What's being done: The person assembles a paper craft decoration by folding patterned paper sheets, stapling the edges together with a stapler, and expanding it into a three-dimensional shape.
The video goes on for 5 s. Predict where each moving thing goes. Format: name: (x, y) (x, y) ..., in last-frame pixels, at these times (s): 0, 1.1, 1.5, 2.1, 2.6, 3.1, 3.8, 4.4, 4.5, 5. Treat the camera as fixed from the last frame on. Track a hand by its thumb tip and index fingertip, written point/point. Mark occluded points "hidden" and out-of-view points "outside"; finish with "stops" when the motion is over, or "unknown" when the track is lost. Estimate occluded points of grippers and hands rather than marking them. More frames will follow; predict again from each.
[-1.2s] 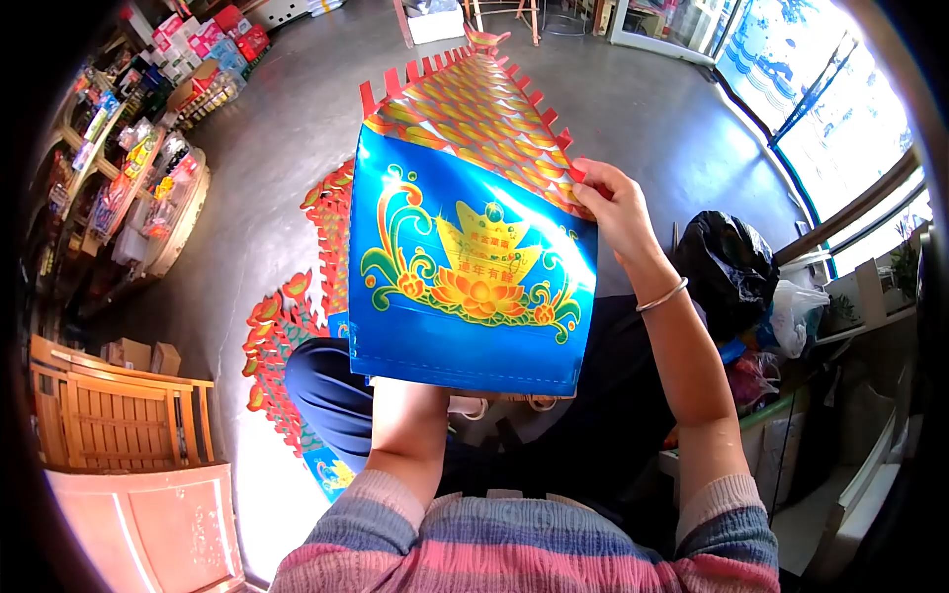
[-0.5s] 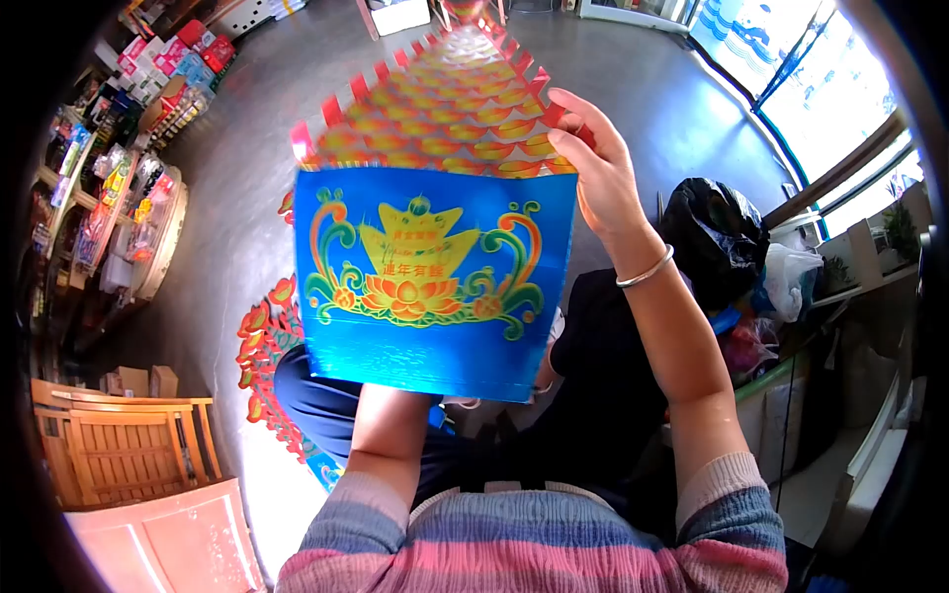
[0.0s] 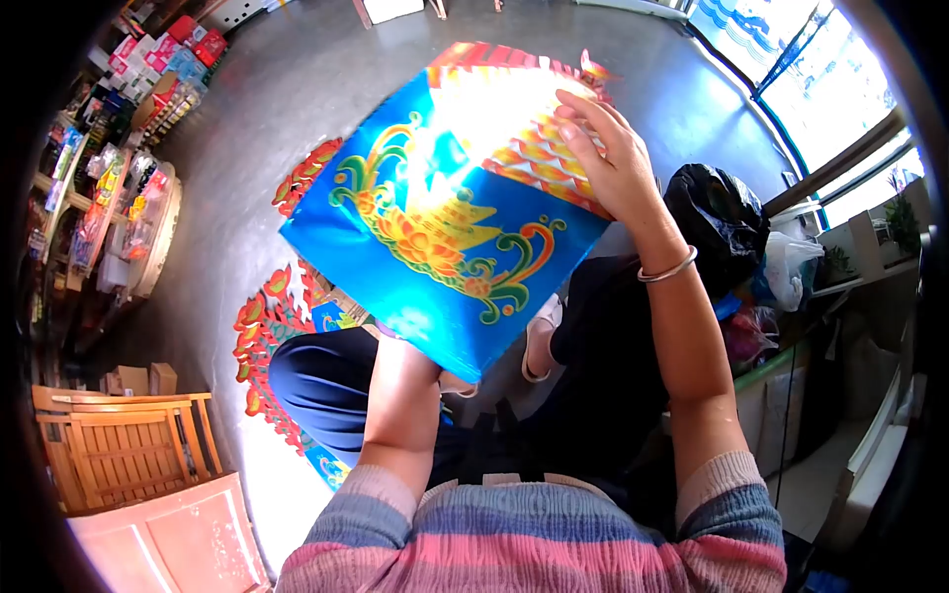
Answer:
blue and gold paper tower decoration with red tabs: (457, 200) (478, 217) (433, 201) (411, 213) (445, 231) (468, 257) (470, 246) (565, 130) (560, 138) (538, 149)
left hand: (440, 249)/(442, 234) (435, 262)/(438, 250) (441, 274)/(444, 263) (430, 294)/(435, 286) (420, 299)/(426, 293) (414, 300)/(421, 295) (392, 309)/(399, 307) (424, 265)/(404, 239) (485, 264)/(448, 223) (486, 223)/(474, 200)
right hand: (567, 129)/(562, 100) (459, 221)/(461, 115) (499, 175)/(514, 116) (525, 153)/(521, 132) (590, 111)/(579, 94) (587, 99)/(577, 95) (656, 115)/(648, 123) (655, 81)/(649, 83) (635, 82)/(631, 90) (594, 99)/(591, 105)

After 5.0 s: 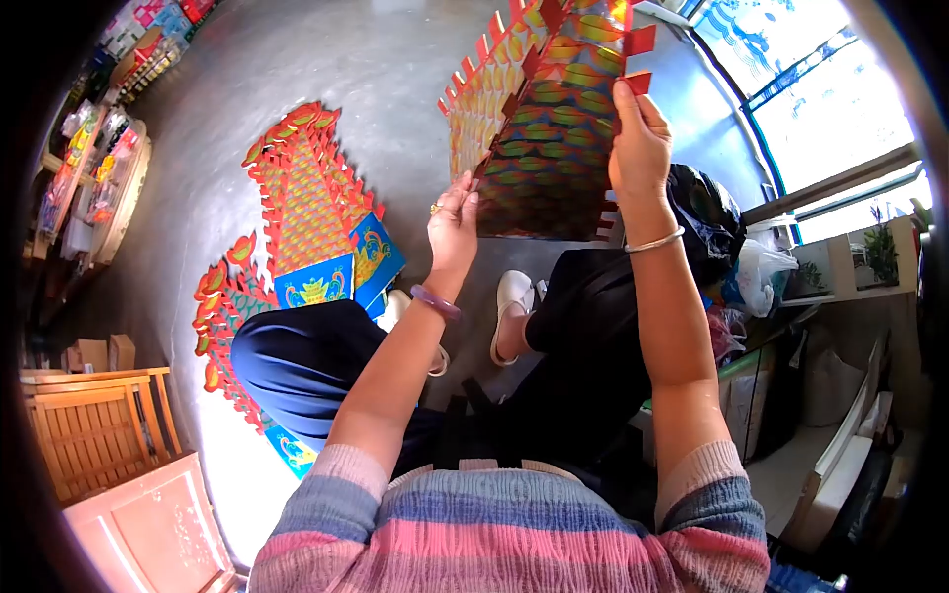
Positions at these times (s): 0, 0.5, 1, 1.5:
blue and gold paper tower decoration with red tabs: (546, 130) (512, 148) (514, 141) (539, 129)
left hand: (476, 200)/(466, 175) (458, 217)/(453, 212) (461, 224)/(454, 210) (487, 222)/(467, 187)
right hand: (617, 89)/(612, 95) (556, 126)/(557, 121) (558, 144)/(563, 146) (596, 126)/(595, 123)

